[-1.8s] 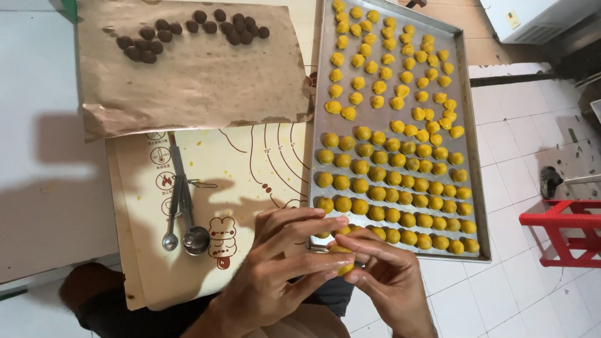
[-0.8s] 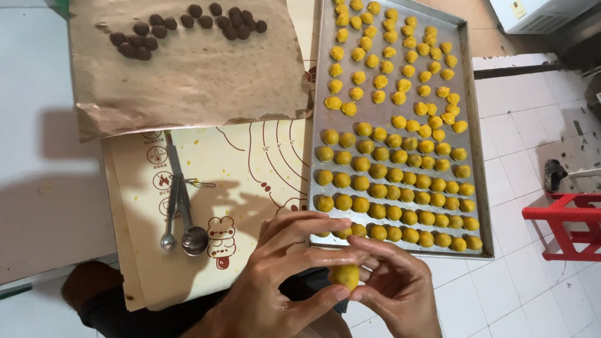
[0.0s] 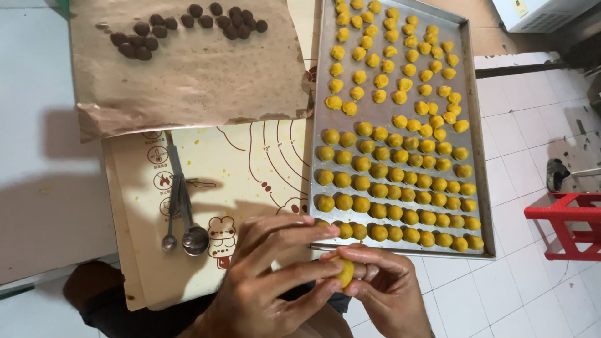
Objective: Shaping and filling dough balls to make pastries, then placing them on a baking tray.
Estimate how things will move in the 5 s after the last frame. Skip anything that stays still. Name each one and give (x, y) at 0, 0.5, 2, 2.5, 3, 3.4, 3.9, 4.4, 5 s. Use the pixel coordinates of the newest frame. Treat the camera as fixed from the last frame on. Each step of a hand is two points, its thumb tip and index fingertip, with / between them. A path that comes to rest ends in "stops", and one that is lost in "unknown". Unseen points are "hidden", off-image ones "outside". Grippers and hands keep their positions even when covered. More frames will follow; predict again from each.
yellow dough ball: (342, 271) (347, 272) (292, 239) (286, 237) (281, 235) (300, 237) (324, 239) (351, 235) hidden
left hand: (340, 273)/(340, 261) (345, 280)/(351, 275) (271, 198)/(312, 174) (261, 181)/(307, 155) (247, 179)/(294, 160) (271, 164)/(324, 147) (289, 186)/(347, 172) (324, 202)/(369, 186) (306, 183)/(360, 177)
right hand: (345, 288)/(340, 251) (357, 287)/(349, 253) (282, 253)/(293, 187) (273, 278)/(276, 193) (274, 278)/(285, 195) (297, 301)/(303, 207) (316, 275)/(342, 194) (337, 262)/(348, 189) (313, 297)/(320, 213)

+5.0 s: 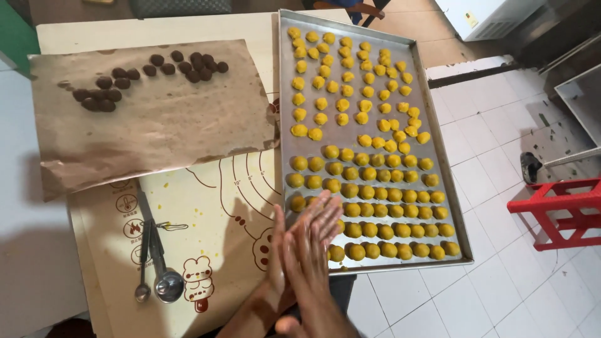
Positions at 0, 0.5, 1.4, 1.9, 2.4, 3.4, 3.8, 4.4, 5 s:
yellow dough ball: hidden hidden (317, 262) hidden hidden (313, 267) (327, 278) (334, 288) (331, 281)
left hand: (275, 210)/(328, 196) (275, 210)/(332, 200) (290, 226)/(343, 215) (293, 217)/(326, 196) (281, 222)/(332, 207) (308, 223)/(351, 227) (304, 237)/(347, 239) (335, 284)/(340, 274) (331, 285)/(334, 279)
right hand: (284, 326)/(289, 238) (290, 337)/(295, 245) (306, 274)/(320, 203) (279, 270)/(304, 201) (273, 329)/(283, 235) (337, 287)/(341, 246) (320, 296)/(323, 262) (331, 306)/(332, 275) (328, 302)/(327, 273)

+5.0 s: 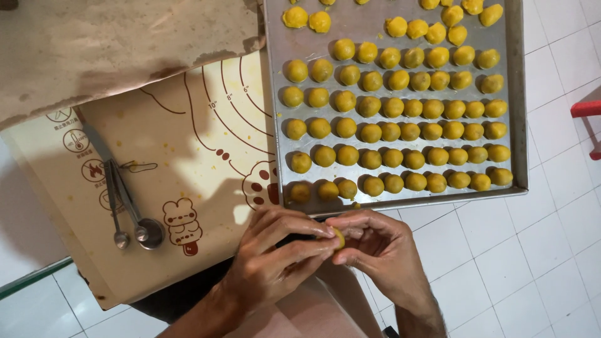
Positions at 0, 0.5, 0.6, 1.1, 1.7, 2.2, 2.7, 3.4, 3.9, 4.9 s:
yellow dough ball: (336, 238) (335, 247) (326, 239) (338, 212) (360, 200) (363, 209) (365, 217) (364, 216) (364, 231) (362, 232)
left hand: (334, 247)/(337, 242) (339, 258)/(341, 235) (340, 253)/(345, 242) (352, 239)/(358, 213) (366, 211)/(382, 186) (363, 227)/(389, 208) (368, 227)/(381, 199) (369, 233)/(377, 219) (370, 239)/(384, 217) (365, 239)/(373, 229)
right hand: (333, 260)/(333, 224) (343, 251)/(332, 223) (341, 246)/(330, 223) (353, 231)/(342, 202) (374, 210)/(355, 185) (370, 220)/(365, 197) (374, 225)/(367, 208) (364, 228)/(359, 207) (378, 223)/(345, 213) (369, 225)/(350, 204)

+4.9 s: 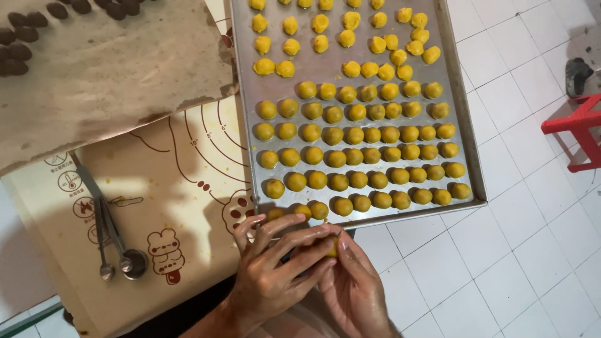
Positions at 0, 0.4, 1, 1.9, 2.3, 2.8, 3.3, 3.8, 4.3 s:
yellow dough ball: (331, 247) (328, 240) hidden hidden (326, 249) (313, 252) (327, 236) (324, 252) (318, 260)
left hand: (330, 252)/(336, 241) (331, 244)/(330, 238) (300, 164)/(347, 132) (304, 199)/(364, 189) (292, 199)/(348, 184) (277, 198)/(336, 188) (322, 257)/(331, 232) (321, 262)/(324, 252) (315, 267)/(324, 245)
right hand: (340, 241)/(322, 223) (339, 236)/(317, 222) (317, 236)/(313, 167) (303, 321)/(302, 227) (335, 262)/(326, 189) (311, 277)/(311, 234) (342, 241)/(324, 223) (333, 257)/(319, 243) (334, 252)/(317, 246)

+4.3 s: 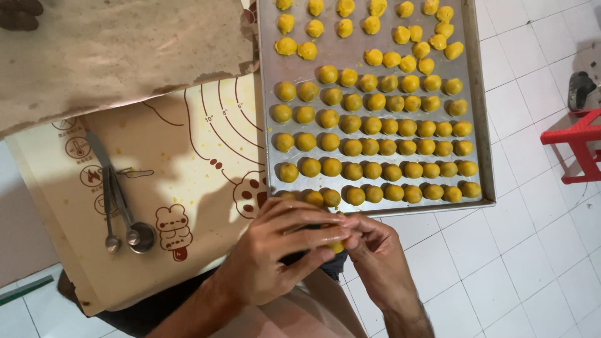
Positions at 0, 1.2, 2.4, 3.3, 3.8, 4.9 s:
yellow dough ball: (336, 245) (323, 236) (298, 231) (253, 226) hidden (235, 222)
left hand: (335, 251)/(347, 229) (322, 248)/(327, 238) (276, 235)/(296, 198) (237, 189)/(289, 158) (232, 205)/(263, 153) (194, 182)/(243, 142)
right hand: (352, 238)/(332, 232) (331, 247)/(323, 232) (306, 239)/(295, 214) (226, 242)/(239, 162) (200, 285)/(227, 174) (240, 239)/(238, 206)

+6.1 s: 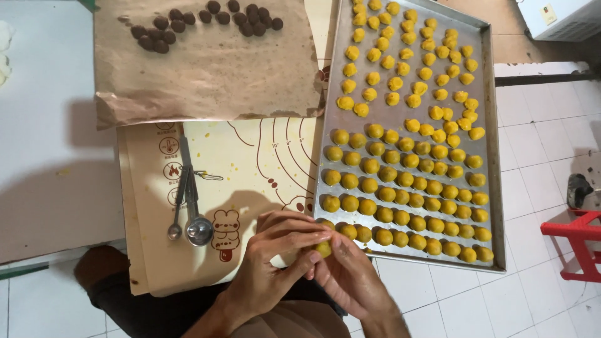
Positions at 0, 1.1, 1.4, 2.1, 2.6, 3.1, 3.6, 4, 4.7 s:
yellow dough ball: (322, 248) (328, 239) (330, 249) (306, 246) (308, 247) (310, 249) (330, 240) (314, 252) hidden
left hand: (321, 253)/(330, 236) (326, 249)/(329, 221) (332, 250)/(338, 239) (285, 209)/(305, 167) (283, 187)/(332, 169) (280, 190)/(336, 176) (303, 197)/(354, 183) (295, 188)/(349, 178) (268, 200)/(321, 189)
right hand: (334, 236)/(307, 237) (350, 217)/(323, 217) (353, 223)/(320, 221) (333, 227)/(311, 198) (294, 284)/(302, 210) (301, 270)/(317, 203) (310, 264)/(331, 193) (314, 285)/(322, 210) (253, 302)/(262, 210)

